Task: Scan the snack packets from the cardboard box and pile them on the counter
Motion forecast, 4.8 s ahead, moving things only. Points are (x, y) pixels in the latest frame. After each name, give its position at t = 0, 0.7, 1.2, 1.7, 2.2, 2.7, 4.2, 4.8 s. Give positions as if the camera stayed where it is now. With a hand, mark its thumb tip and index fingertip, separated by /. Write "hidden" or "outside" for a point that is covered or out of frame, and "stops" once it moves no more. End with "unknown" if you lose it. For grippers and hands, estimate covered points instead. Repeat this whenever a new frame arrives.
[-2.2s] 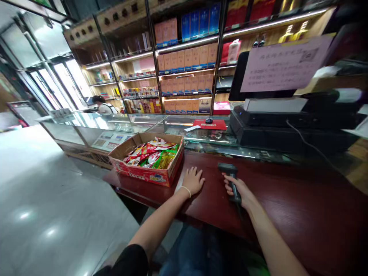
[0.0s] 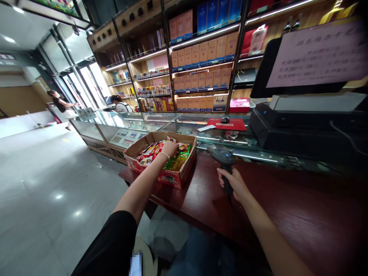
black handheld barcode scanner: (225, 166) (229, 171) (233, 173) (275, 184) (271, 195) (324, 208) (249, 173) (236, 163)
small red-orange snack packet: hidden hidden (172, 146) (219, 150) (221, 158) (243, 168) (300, 183) (300, 183)
left hand: (178, 149)/(178, 149) (162, 152)/(164, 149) (167, 144)/(164, 140) (212, 151)/(208, 148) (216, 160)/(210, 157) (242, 170)/(239, 169) (172, 149)/(171, 145) (176, 147)/(178, 148)
right hand: (217, 169)/(222, 171) (221, 173)/(222, 170) (224, 174)/(226, 173) (263, 185)/(267, 186) (262, 196)/(265, 197) (310, 207)/(309, 207) (238, 173)/(237, 171) (227, 163)/(228, 161)

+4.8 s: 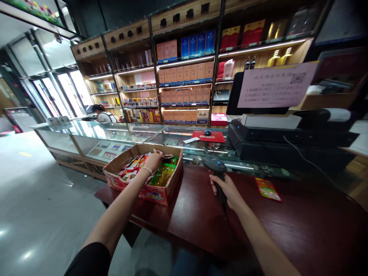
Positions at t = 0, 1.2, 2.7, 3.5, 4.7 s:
black handheld barcode scanner: (218, 175) (253, 178) (268, 182) (286, 180) (216, 165)
white packet with dark snack: (165, 157) (210, 174) (226, 178) (261, 178) (261, 178)
left hand: (163, 160)/(164, 161) (199, 171)/(196, 167) (215, 175)/(210, 168) (239, 169)/(238, 163) (165, 161)/(163, 158)
right hand: (210, 175)/(211, 173) (247, 178)/(245, 177) (260, 178)/(262, 181) (280, 177)/(278, 179) (211, 166)/(211, 167)

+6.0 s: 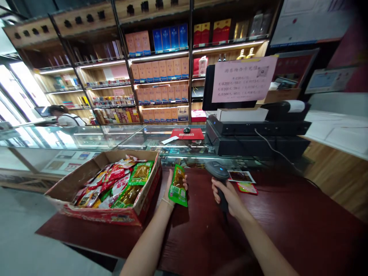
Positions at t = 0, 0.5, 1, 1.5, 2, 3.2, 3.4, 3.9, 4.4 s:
black handheld barcode scanner: (219, 179) (216, 182) (209, 185) (228, 178) (258, 173) (165, 178) (168, 179) (186, 189) (220, 219)
green snack packet: (178, 186) (182, 184) (184, 178) (196, 180) (235, 182) (240, 195) stops
red snack packet: hidden hidden hidden hidden hidden (116, 185) (115, 185) (140, 165) (178, 187)
left hand: (172, 171)/(184, 176) (181, 175)/(180, 171) (185, 179)/(183, 173) (195, 180)/(189, 172) (228, 177)/(222, 170) (115, 180)/(121, 173) (119, 175)/(121, 173) (126, 166)/(126, 167) (167, 188)/(166, 185)
right hand: (213, 180)/(213, 183) (210, 184)/(214, 187) (205, 190)/(208, 191) (221, 178)/(224, 180) (252, 169)/(255, 177) (157, 181)/(162, 183) (159, 182)/(164, 183) (179, 194)/(186, 192) (213, 227)/(217, 225)

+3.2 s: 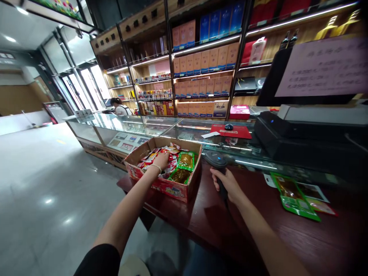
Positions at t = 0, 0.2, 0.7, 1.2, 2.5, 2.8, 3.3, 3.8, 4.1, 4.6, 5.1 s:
black handheld barcode scanner: (219, 169) (222, 170) (247, 183) (289, 222) (365, 231) (277, 192) (228, 168) (232, 169) (241, 174) (262, 190) (301, 208)
red snack packet: (166, 166) (166, 165) (194, 153) (231, 179) (297, 195) stops
green snack packet: (186, 160) (186, 160) (186, 160) (186, 160) (186, 160) (186, 160) (186, 160) (189, 159) (187, 154) (199, 156) (237, 177)
left hand: (166, 161)/(170, 157) (170, 158)/(171, 157) (186, 151)/(184, 152) (225, 177)/(220, 174) (275, 186)/(276, 179) (207, 164)/(210, 159) (180, 154)/(179, 155) (189, 164)/(182, 162) (185, 156)/(185, 156) (196, 160)/(197, 159) (225, 173)/(239, 174)
right hand: (211, 169)/(214, 172) (214, 170)/(217, 173) (239, 185)/(243, 186) (280, 226)/(281, 226) (345, 225)/(347, 235) (265, 191)/(263, 191) (221, 166)/(223, 170) (225, 167)/(228, 171) (233, 173)/(237, 177) (252, 190)/(256, 192) (289, 205)/(288, 208)

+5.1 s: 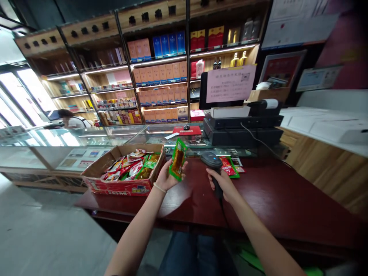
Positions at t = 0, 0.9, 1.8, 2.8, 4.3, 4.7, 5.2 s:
black handheld barcode scanner: (213, 169) (231, 188) (289, 192) (190, 166) (195, 165) (215, 168) (230, 176)
green snack packet: (178, 159) (191, 165) (234, 169) (241, 174) stops
green snack packet: (145, 172) (145, 172) (145, 172) (145, 172) (160, 143) (183, 153) (195, 160)
left hand: (173, 160)/(183, 158) (194, 167)/(192, 165) (234, 168)/(228, 163) (137, 153)/(138, 151) (151, 147)/(151, 147) (174, 156)/(174, 152) (187, 164)/(185, 161)
right hand: (207, 169)/(210, 172) (225, 190)/(229, 192) (281, 189)/(283, 192) (184, 168)/(187, 170) (188, 165)/(192, 167) (208, 170)/(213, 172) (224, 177)/(228, 181)

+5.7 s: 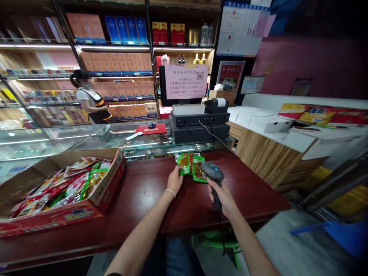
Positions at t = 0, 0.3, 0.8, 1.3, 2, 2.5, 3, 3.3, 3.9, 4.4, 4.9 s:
black handheld barcode scanner: (214, 179) (214, 178) (196, 179) (143, 183) (135, 182) (152, 176) (170, 175) (167, 175) (200, 162) (194, 160) (143, 153)
green snack packet: (184, 163) (184, 161) (169, 167) stops
green snack packet: (94, 182) (94, 182) (94, 182) (94, 182) (92, 179) (83, 157) (137, 162) (140, 164) (177, 156) stops
left hand: (183, 175)/(184, 167) (192, 179)/(188, 167) (162, 175)/(164, 168) (75, 182)/(78, 174) (92, 189)/(85, 190) (78, 157)/(80, 156) (136, 158)/(138, 158) (138, 161)/(139, 163) (180, 157)/(182, 156) (171, 154)/(174, 149) (94, 150)/(95, 145)
right hand: (208, 179)/(211, 183) (208, 179)/(211, 182) (188, 181)/(192, 186) (134, 187)/(141, 189) (126, 187)/(133, 188) (144, 178)/(151, 182) (162, 179)/(168, 176) (160, 180)/(166, 181) (195, 163)/(198, 167) (189, 159)/(192, 167) (134, 155)/(138, 157)

